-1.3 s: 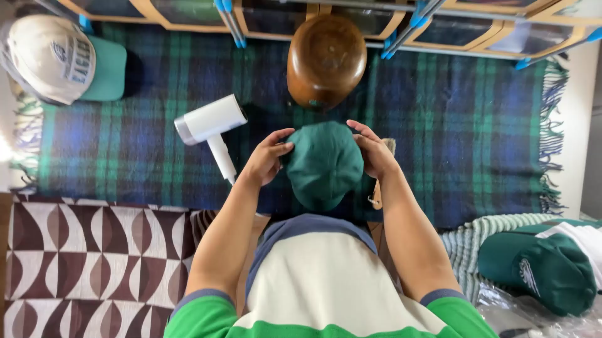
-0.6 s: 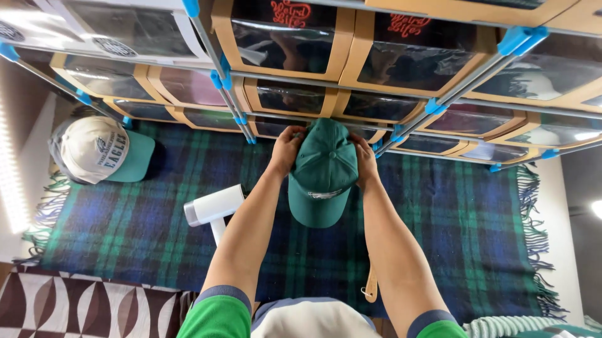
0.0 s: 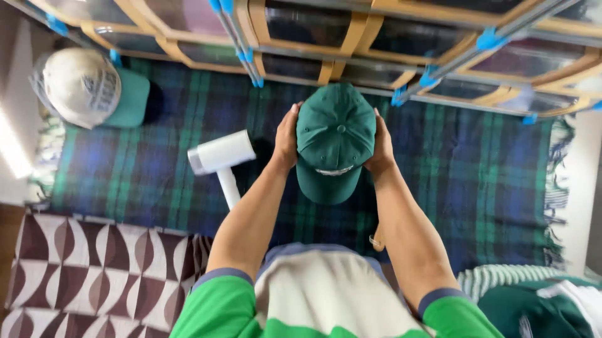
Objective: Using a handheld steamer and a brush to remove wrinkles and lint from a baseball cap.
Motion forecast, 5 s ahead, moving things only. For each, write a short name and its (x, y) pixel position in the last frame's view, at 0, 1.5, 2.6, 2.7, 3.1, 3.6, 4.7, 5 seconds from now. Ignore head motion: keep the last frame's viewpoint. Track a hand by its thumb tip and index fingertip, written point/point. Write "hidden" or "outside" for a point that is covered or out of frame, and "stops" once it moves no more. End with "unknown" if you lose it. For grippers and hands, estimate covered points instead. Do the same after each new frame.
dark green baseball cap: (334, 141) (329, 192) (329, 194) (329, 194) (333, 204) (331, 199) stops
wooden bristle brush: (378, 237) (378, 237) (390, 208) (391, 204) (331, 201) (349, 191) (350, 170) (374, 178)
left hand: (296, 105)/(303, 103) (294, 214)/(295, 213) (296, 214)/(295, 208) (291, 213)/(282, 201) (336, 219)/(307, 189) (334, 220)/(304, 187) stops
right hand: (373, 118)/(355, 116) (346, 222)/(349, 217) (377, 227)/(393, 223) (387, 223)/(392, 226) (358, 214)/(349, 200) (368, 211)/(366, 195) (369, 185)/(366, 174) (389, 187)/(386, 180)

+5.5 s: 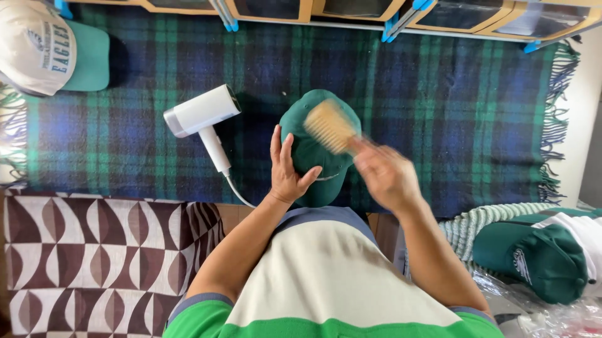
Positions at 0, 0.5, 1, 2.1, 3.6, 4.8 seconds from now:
wooden bristle brush: (335, 131) (342, 114) (319, 139) (336, 147) (342, 103) (327, 135)
left hand: (321, 169)/(288, 133) (321, 172)/(289, 136) (323, 169)/(291, 133) (288, 177)/(291, 177) (330, 105)/(320, 108) (316, 151)/(304, 138)
right hand: (354, 157)/(350, 154) (366, 141)/(360, 125) (350, 156)/(339, 144) (359, 174)/(359, 156) (350, 140)/(352, 138) (357, 115)/(353, 105)

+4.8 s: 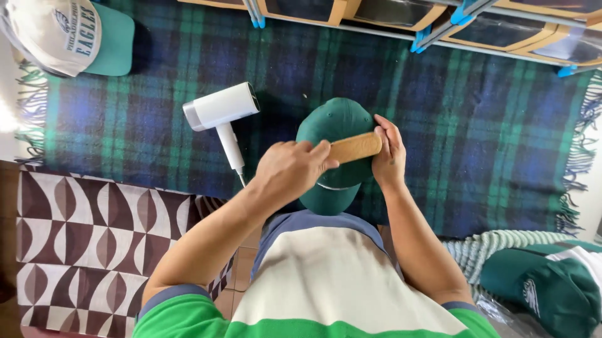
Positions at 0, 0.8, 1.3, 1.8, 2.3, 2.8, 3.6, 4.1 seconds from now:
wooden bristle brush: (351, 149) (360, 96) (352, 123) (316, 128) (288, 158) (286, 159) (307, 111) (286, 147)
left hand: (336, 163)/(325, 149) (345, 100)/(332, 104) (338, 135)/(313, 140) (305, 148)/(294, 156) (283, 173)/(288, 186) (280, 176)/(284, 188) (296, 131)/(281, 140) (280, 164)/(278, 177)
right hand: (380, 128)/(376, 117) (386, 128)/(374, 123) (381, 128)/(376, 123) (373, 120)/(367, 108) (376, 118)/(369, 109) (377, 118)/(369, 109) (380, 119)/(368, 114) (381, 122)/(367, 117)

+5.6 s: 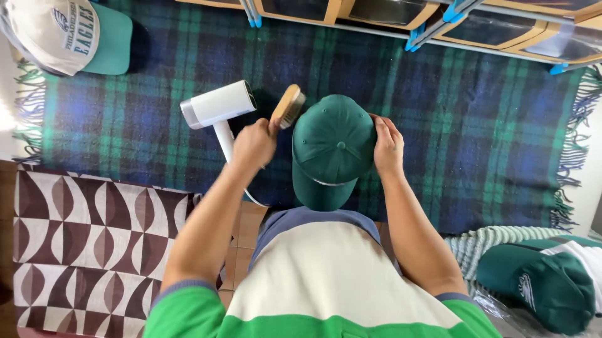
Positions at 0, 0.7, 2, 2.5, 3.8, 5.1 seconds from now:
dark green baseball cap: (332, 152) (339, 140) stops
wooden bristle brush: (286, 110) (310, 136) (387, 163) (357, 168) (350, 207) (336, 190)
left hand: (278, 119)/(267, 136) (317, 169)/(320, 159) (304, 177)/(304, 176) (304, 176)/(305, 177) (272, 169)/(298, 181) (298, 177)/(300, 182)
right hand: (378, 120)/(366, 116) (327, 171)/(331, 139) (382, 195)/(382, 192) (361, 191)/(366, 194) (359, 227)/(375, 231) (364, 193)/(359, 193)

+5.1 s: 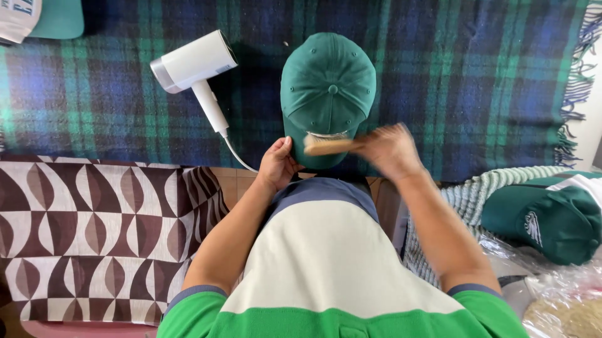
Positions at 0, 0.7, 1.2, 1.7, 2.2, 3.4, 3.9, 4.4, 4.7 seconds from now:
dark green baseball cap: (327, 99) (329, 101) (325, 104) (325, 107) (325, 104) (330, 113) (329, 104) stops
wooden bristle brush: (332, 145) (334, 162) (391, 99) (374, 132) (380, 115) (376, 62) (413, 81) (337, 74) (337, 45)
left hand: (290, 139)/(293, 144) (291, 141)/(295, 145) (290, 140)/(295, 145) (289, 141)/(295, 146) (290, 138)/(295, 143) (292, 145)/(297, 149) (280, 137)/(283, 138) (321, 94)/(316, 68) (316, 66)/(312, 39)
right hand: (363, 144)/(358, 146) (352, 168)/(359, 161) (387, 125)/(388, 136) (384, 155)/(386, 147) (382, 130)/(369, 139) (391, 79)/(385, 90) (407, 116)/(411, 110) (356, 101)/(356, 93) (358, 110)/(357, 104)

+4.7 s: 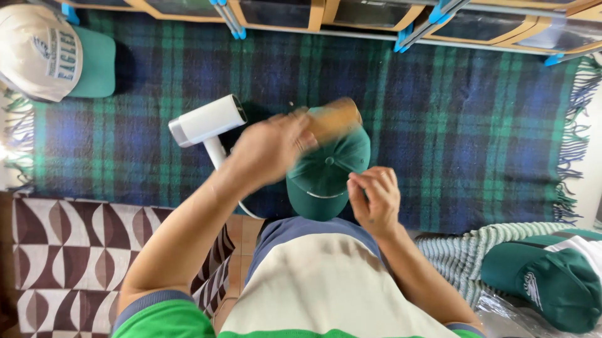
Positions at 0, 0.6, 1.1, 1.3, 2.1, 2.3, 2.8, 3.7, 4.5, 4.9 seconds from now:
wooden bristle brush: (330, 122) (335, 126) (298, 113) (283, 115) (277, 137) (284, 151) (264, 166) (269, 165) (264, 151) (324, 142)
left hand: (311, 141)/(308, 115) (317, 127)/(320, 111) (278, 132)/(280, 125) (271, 128)/(269, 118) (264, 163)/(263, 143) (275, 175)/(268, 153) (263, 182)/(262, 169) (268, 187)/(264, 168) (259, 172)/(254, 155) (303, 157)/(305, 137)
right hand: (348, 179)/(348, 174) (345, 169)/(344, 163) (361, 132)/(356, 121) (364, 127)/(356, 119) (354, 121)/(349, 113) (353, 119)/(346, 113) (357, 119)/(349, 113) (355, 115)/(344, 111) (358, 118)/(347, 114) (371, 125)/(363, 125)

